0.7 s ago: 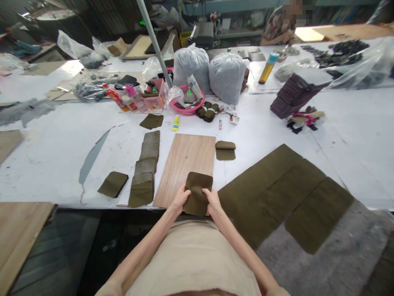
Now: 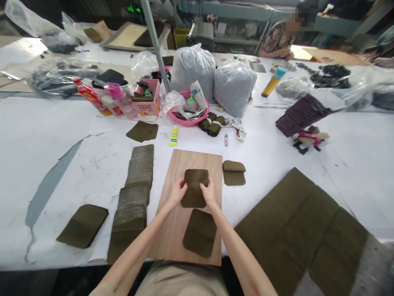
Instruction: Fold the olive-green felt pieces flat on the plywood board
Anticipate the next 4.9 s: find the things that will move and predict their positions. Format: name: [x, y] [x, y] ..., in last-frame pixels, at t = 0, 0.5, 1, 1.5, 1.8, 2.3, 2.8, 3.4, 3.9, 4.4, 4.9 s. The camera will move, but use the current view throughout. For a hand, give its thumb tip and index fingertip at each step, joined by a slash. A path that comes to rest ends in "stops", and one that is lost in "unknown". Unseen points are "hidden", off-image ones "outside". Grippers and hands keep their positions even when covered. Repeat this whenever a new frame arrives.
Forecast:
left hand: [188, 185]/[189, 183] [183, 181]/[184, 178] [186, 178]/[186, 175] [186, 178]/[187, 174] [184, 170]/[185, 170] [184, 169]/[184, 169] stops
right hand: [201, 184]/[204, 178] [204, 176]/[204, 171] [203, 175]/[203, 172] [202, 174]/[202, 171] [191, 187]/[187, 179] [191, 187]/[187, 182] [192, 187]/[188, 177] [191, 188]/[187, 176] [192, 187]/[187, 178] [202, 175]/[203, 171] [203, 176]/[202, 177]

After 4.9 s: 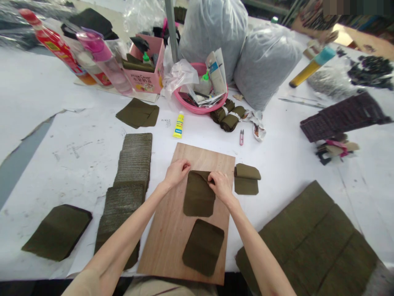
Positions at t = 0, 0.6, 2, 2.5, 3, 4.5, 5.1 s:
left hand: [189, 168]/[190, 168] [198, 181]/[197, 179] [193, 187]/[188, 193] [192, 188]/[187, 189] [192, 186]/[188, 177] [194, 185]/[190, 186] [194, 184]/[190, 186]
right hand: [211, 181]/[210, 182] [211, 183]/[211, 176] [212, 187]/[217, 175] [212, 187]/[217, 175] [211, 188]/[210, 184] stops

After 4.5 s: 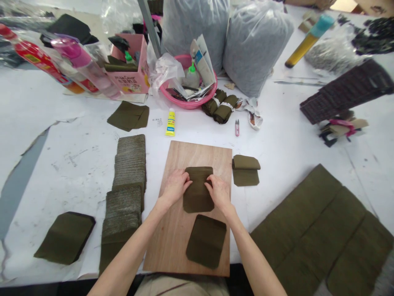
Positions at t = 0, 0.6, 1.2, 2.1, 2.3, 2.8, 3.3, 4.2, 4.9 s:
left hand: [191, 181]/[187, 183] [191, 181]/[187, 183] [191, 181]/[189, 180] [191, 181]/[193, 179] [191, 180]/[192, 179] [191, 180]/[192, 176] [191, 177]/[190, 175] [189, 173]/[188, 174] [189, 172]/[188, 174]
right hand: [208, 183]/[207, 182] [209, 183]/[209, 181] [210, 181]/[211, 177] [210, 179]/[211, 181] [210, 179]/[210, 181] [207, 184]/[205, 181] [207, 174]/[205, 171] [206, 176]/[206, 175] [203, 174]/[205, 175]

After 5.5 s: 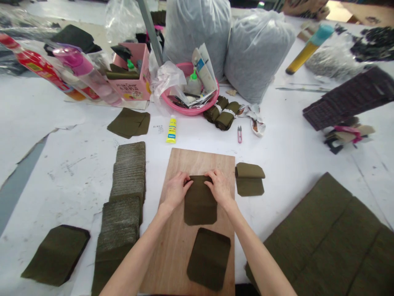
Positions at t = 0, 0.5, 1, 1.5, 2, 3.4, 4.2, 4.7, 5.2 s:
left hand: [191, 181]/[189, 182] [191, 181]/[190, 180] [191, 181]/[190, 179] [191, 181]/[190, 180] [191, 181]/[190, 181] [188, 194]/[185, 199] [189, 194]/[185, 199] [189, 194]/[185, 200] [187, 194]/[186, 195]
right hand: [207, 181]/[206, 178] [206, 181]/[206, 179] [201, 180]/[201, 180] [200, 181]/[198, 179] [197, 182]/[198, 180] [210, 195]/[214, 186] [211, 196]/[217, 182] [211, 195]/[217, 182] [197, 207]/[193, 194]

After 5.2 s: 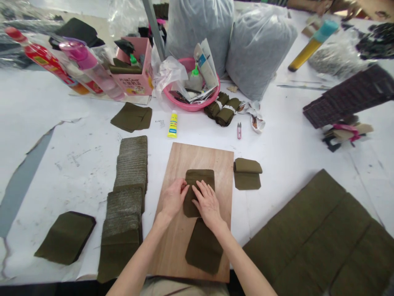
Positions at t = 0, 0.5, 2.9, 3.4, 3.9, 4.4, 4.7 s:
stack of olive-green felt pieces: [199, 193] [200, 193] [275, 293] outside outside outside outside
right hand: [196, 198]/[193, 186] [210, 183]/[209, 171] [286, 291]/[282, 290] outside outside outside outside

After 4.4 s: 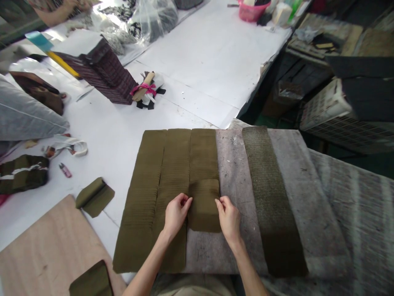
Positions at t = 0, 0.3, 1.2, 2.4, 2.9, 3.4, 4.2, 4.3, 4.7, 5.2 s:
stack of olive-green felt pieces: [91, 282] [91, 282] [91, 282] [91, 282] [91, 282] [91, 282] [91, 282] [91, 282] [91, 289] [101, 284]
left hand: [190, 198]/[187, 205] [190, 197]/[187, 203] [191, 197]/[187, 203] [209, 199]/[204, 181] [210, 201]/[205, 181] [211, 202]/[204, 180] [204, 203]/[194, 184] [192, 208]/[187, 193] outside/[86, 295] outside
right hand: [218, 199]/[217, 203] [216, 199]/[217, 202] [217, 198]/[218, 203] [218, 201]/[220, 203] [197, 178]/[194, 164] [193, 143]/[194, 132] unknown

